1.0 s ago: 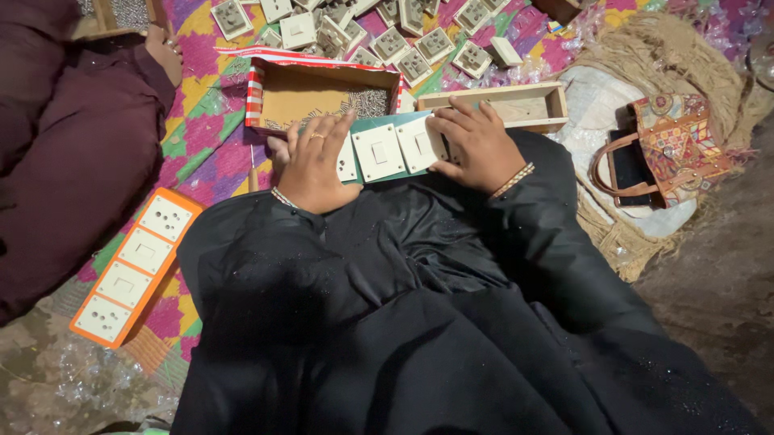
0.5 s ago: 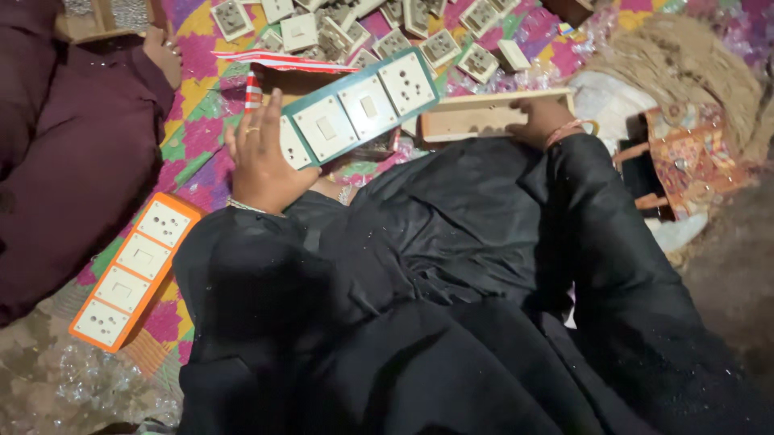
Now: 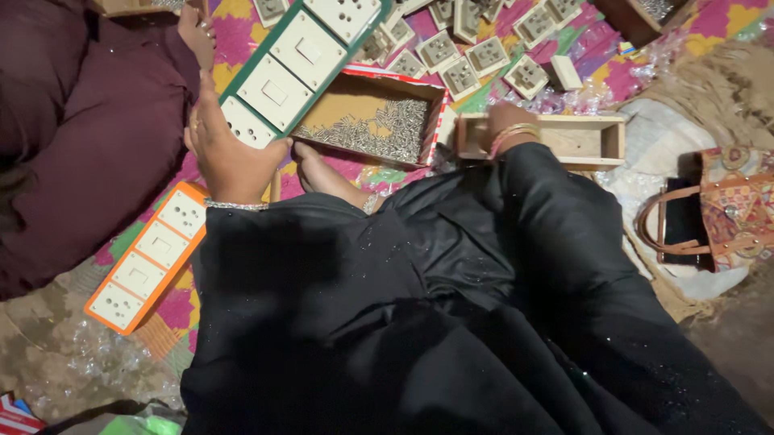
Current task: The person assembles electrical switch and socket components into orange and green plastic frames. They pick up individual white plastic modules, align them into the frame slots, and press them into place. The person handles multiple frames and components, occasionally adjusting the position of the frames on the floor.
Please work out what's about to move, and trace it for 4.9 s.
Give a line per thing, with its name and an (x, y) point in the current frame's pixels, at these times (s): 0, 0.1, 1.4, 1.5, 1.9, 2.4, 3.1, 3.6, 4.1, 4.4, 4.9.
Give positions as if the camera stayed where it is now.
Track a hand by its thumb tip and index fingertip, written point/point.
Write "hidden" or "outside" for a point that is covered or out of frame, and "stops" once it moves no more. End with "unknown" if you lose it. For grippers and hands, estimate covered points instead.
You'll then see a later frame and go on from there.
green switchboard panel with white modules: (294, 70) (283, 63) (289, 74) (289, 73) (343, 109) (381, 172) (369, 168) (370, 158) (368, 147) stops
shallow light wooden box: (541, 139) (539, 137) (387, 158) (376, 168) (372, 172) hidden hidden hidden hidden hidden hidden
left hand: (285, 136)/(204, 73) (282, 129)/(195, 68) (285, 139)/(198, 75) (285, 138)/(200, 73) (311, 157)/(266, 81) (334, 202)/(330, 132) (329, 203)/(329, 138) (337, 187)/(328, 123) (334, 181)/(325, 115) (336, 179)/(322, 114) (302, 199)/(271, 120)
right hand: (485, 130)/(494, 122) (512, 142)/(524, 116) (385, 184)/(365, 125) (369, 190)/(351, 135) (419, 160)/(423, 141) (465, 112)/(446, 127) (449, 124)/(439, 122) (452, 111)/(445, 114) (474, 167)/(469, 158) (460, 169)/(466, 116) (428, 165)/(426, 97)

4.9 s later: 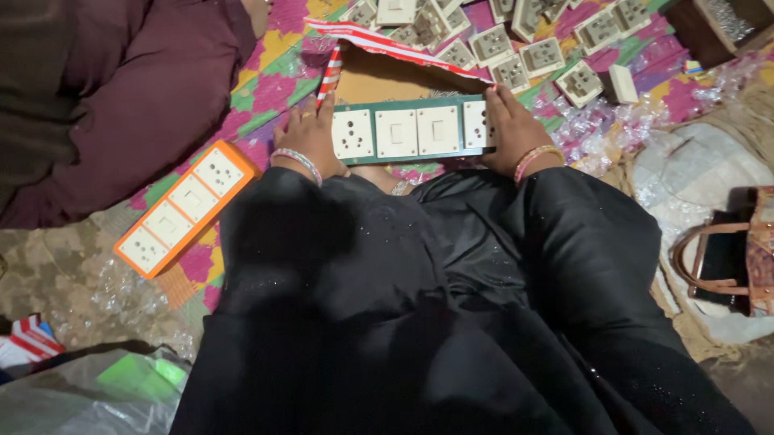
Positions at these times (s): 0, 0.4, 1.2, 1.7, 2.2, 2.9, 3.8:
green switchboard panel with white modules: (416, 132) (417, 130) (416, 130) (420, 136) (475, 91) (489, 109) (475, 125)
left hand: (348, 174)/(331, 91) (343, 174)/(330, 92) (389, 168)/(387, 97) (390, 168)/(390, 100) (437, 162)/(427, 152) (458, 183)/(460, 149) (439, 199)/(438, 176)
right hand: (481, 160)/(492, 87) (481, 162)/(489, 90) (444, 158)/(455, 94) (444, 174)/(423, 101) (485, 130)/(489, 57) (494, 142)/(497, 78) (481, 151)/(487, 90)

